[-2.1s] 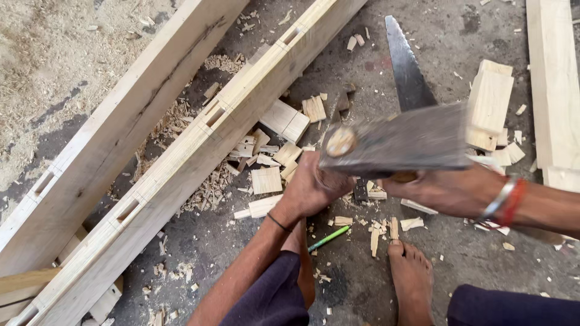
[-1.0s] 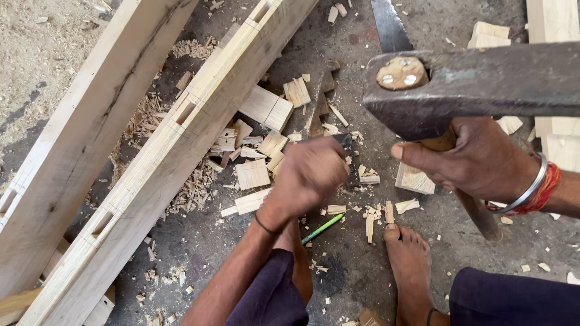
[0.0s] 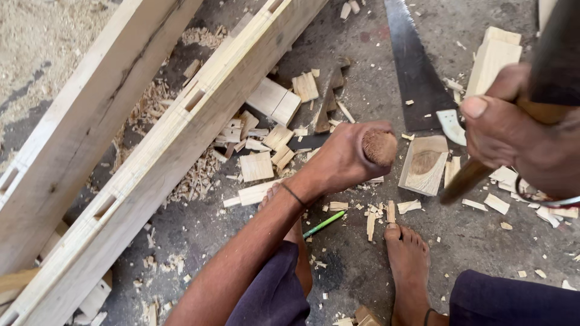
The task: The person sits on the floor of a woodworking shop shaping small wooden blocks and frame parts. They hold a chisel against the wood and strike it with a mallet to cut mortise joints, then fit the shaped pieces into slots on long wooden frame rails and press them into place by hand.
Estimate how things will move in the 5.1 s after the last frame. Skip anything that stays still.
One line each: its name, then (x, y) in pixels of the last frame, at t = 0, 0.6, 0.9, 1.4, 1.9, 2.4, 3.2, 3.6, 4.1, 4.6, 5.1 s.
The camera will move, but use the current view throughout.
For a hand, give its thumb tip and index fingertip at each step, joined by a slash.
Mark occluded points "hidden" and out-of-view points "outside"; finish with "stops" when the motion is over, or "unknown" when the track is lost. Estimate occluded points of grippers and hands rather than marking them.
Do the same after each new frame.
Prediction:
iron-headed adze hammer with wooden handle: (539, 95) (425, 139) (486, 99) (439, 131) (449, 115) (404, 138) (430, 110) (443, 115) (396, 156) (408, 201) (406, 162)
wooden-handled chisel: (378, 148) (356, 146) (360, 156) (322, 140) (334, 144) (323, 156) (317, 156) (324, 154) (298, 145) (269, 134) (248, 119)
left hand: (388, 172)/(392, 143) (375, 172)/(378, 144) (379, 175)/(376, 157) (354, 143)/(350, 138) (364, 151)/(354, 147) (357, 164)/(353, 142) (352, 158)/(347, 153) (353, 156)/(347, 151) (350, 174)/(349, 157) (313, 121)/(295, 120) (269, 108)/(258, 99)
right hand: (394, 229)/(402, 227) (388, 234)/(395, 228) (389, 233)/(395, 226) (388, 233)/(395, 227) (391, 232)/(400, 229) (390, 231)/(398, 228) (389, 233)/(397, 227) (388, 236)/(396, 229) (386, 239)/(391, 230) (389, 243)/(393, 233) (392, 232)/(400, 229)

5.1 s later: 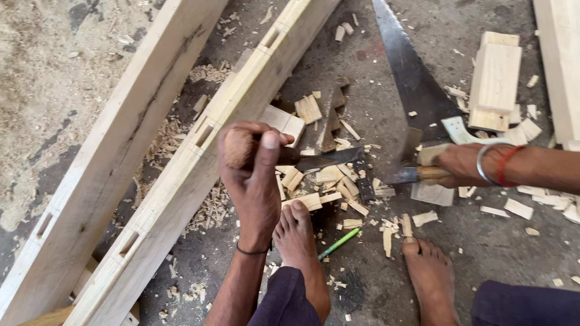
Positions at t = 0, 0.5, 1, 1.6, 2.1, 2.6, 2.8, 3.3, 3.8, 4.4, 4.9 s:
iron-headed adze hammer with wooden handle: (417, 172) (430, 176) (457, 164) (457, 164) (533, 174) outside outside (553, 288) stops
wooden-handled chisel: (254, 151) (213, 167) (348, 164) (421, 175) (456, 175) (500, 265) (493, 253) (427, 183) (381, 181) (405, 165) (401, 166)
short pale wooden piece with tenons: (302, 203) (302, 203) (302, 203) (325, 197) (351, 212) (351, 197) (332, 177) (341, 177) (332, 182) (356, 190) (369, 189)
wooden block with dark knot: (434, 181) (434, 181) (434, 181) (434, 181) (434, 181) (434, 181) (434, 181) (434, 181) (431, 159) (428, 193) (436, 198)
left hand: (272, 140)/(262, 131) (203, 147)/(199, 142) (341, 178)/(332, 151) (320, 199)/(326, 185) (365, 207)/(371, 203) (349, 186)/(360, 185) (340, 160)/(352, 157) (345, 160)/(352, 149) (335, 167)/(340, 157) (365, 170)/(371, 164) (369, 175)/(371, 173)
right hand: (413, 243)/(421, 239) (412, 240)/(420, 234) (381, 206)/(381, 214) (401, 253)/(406, 244) (397, 251)/(401, 244) (388, 237)/(398, 228) (388, 232)/(400, 224) (382, 243)/(381, 235) (386, 261)/(386, 249) (386, 254)/(385, 243) (383, 253)/(381, 240)

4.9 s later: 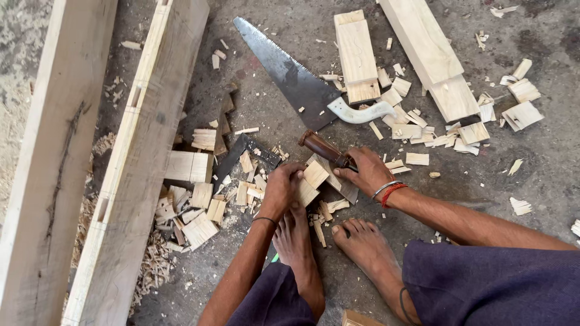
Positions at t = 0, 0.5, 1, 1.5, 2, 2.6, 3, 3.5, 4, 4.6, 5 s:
iron-headed adze hammer with wooden handle: (452, 224) (452, 224) (452, 224) (452, 224) (449, 219) (451, 212) (477, 64) (388, 64) (372, 97) (368, 94) (357, 118)
wooden-handled chisel: (331, 153) (329, 155) (332, 134) (310, 121) (322, 133) (315, 127) (318, 140) (321, 139) (325, 143) (324, 139) (318, 153)
left hand: (302, 173)/(305, 170) (300, 179)/(301, 174) (299, 177)/(299, 173) (329, 142)/(320, 120) (348, 139)/(337, 131) (344, 132)/(333, 131) (343, 142)/(330, 141) (346, 147)/(336, 143) (343, 146)/(339, 138) (345, 146)/(338, 127) (344, 153)/(343, 135)
right hand: (344, 238)/(338, 227) (341, 241)/(334, 230) (342, 241)/(335, 230) (350, 238)/(342, 225) (357, 238)/(351, 226) (355, 237)/(349, 226) (356, 238)/(348, 226) (353, 234)/(350, 225) (358, 230)/(354, 220) stops

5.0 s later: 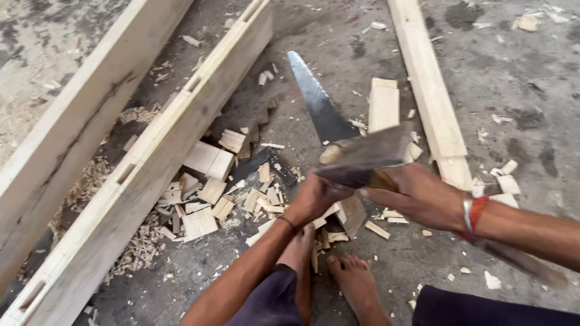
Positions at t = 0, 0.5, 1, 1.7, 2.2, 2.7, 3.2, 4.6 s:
iron-headed adze hammer with wooden handle: (372, 165) (370, 170) (366, 174) (369, 167) (427, 149) (430, 150) (439, 152) (371, 173)
wooden-handled chisel: (333, 184) (333, 192) (329, 194) (321, 181) (346, 176) (350, 178) (358, 184) (339, 200)
left hand: (357, 191)/(359, 175) (357, 192)/(355, 179) (354, 193)/(351, 174) (346, 185)/(343, 162) (367, 187)/(360, 182) (370, 187)/(360, 185) (378, 200)/(373, 184) (361, 200)/(358, 181)

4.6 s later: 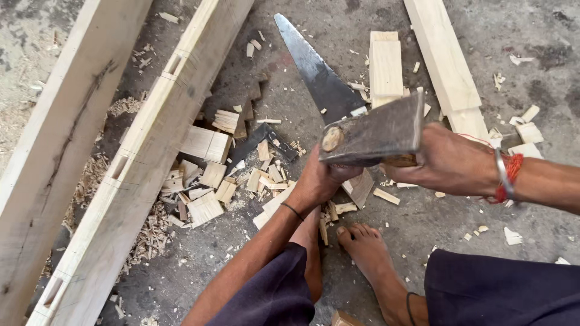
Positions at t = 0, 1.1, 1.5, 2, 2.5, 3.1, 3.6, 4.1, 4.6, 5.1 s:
iron-headed adze hammer with wooden handle: (376, 138) (378, 137) (370, 148) (459, 104) (452, 103) (457, 117) (456, 118) (451, 118) (391, 142) (381, 148)
wooden-handled chisel: (343, 170) (345, 168) (340, 177) (327, 138) (342, 149) (340, 153) (344, 152) (351, 159) (341, 171) (333, 175)
left hand: (366, 168)/(361, 148) (365, 169)/(360, 160) (361, 173)/(357, 159) (359, 142)/(349, 142) (369, 154)/(360, 149) (364, 157)/(360, 147) (369, 155)/(368, 139) (371, 167)/(371, 146) (365, 169)/(362, 148) (356, 170)/(352, 152)

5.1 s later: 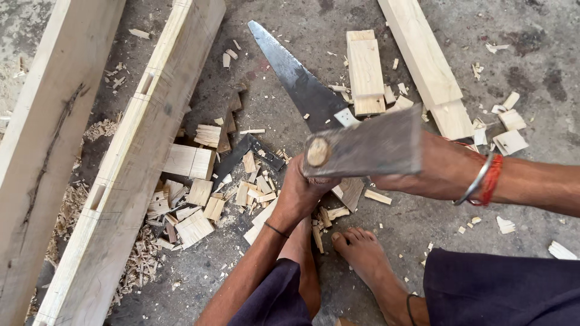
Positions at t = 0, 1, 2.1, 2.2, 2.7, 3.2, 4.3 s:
iron-headed adze hammer with wooden handle: (367, 149) (414, 193) (411, 209) (411, 209) (411, 209) hidden hidden
wooden-handled chisel: (322, 180) (266, 144) (263, 177) stops
short pale wooden piece with tenons: (262, 222) (262, 222) (302, 191) (301, 190) (227, 165) hidden outside
left hand: (344, 174)/(339, 156) (275, 125)/(272, 136) (286, 222)/(281, 198) (291, 220)/(283, 195) (232, 195)/(217, 167) outside outside
right hand: (343, 246)/(336, 235) (344, 244)/(348, 237) (349, 229)/(348, 216) (352, 207)/(351, 192) (371, 152)/(378, 143) (295, 223)/(292, 192) outside

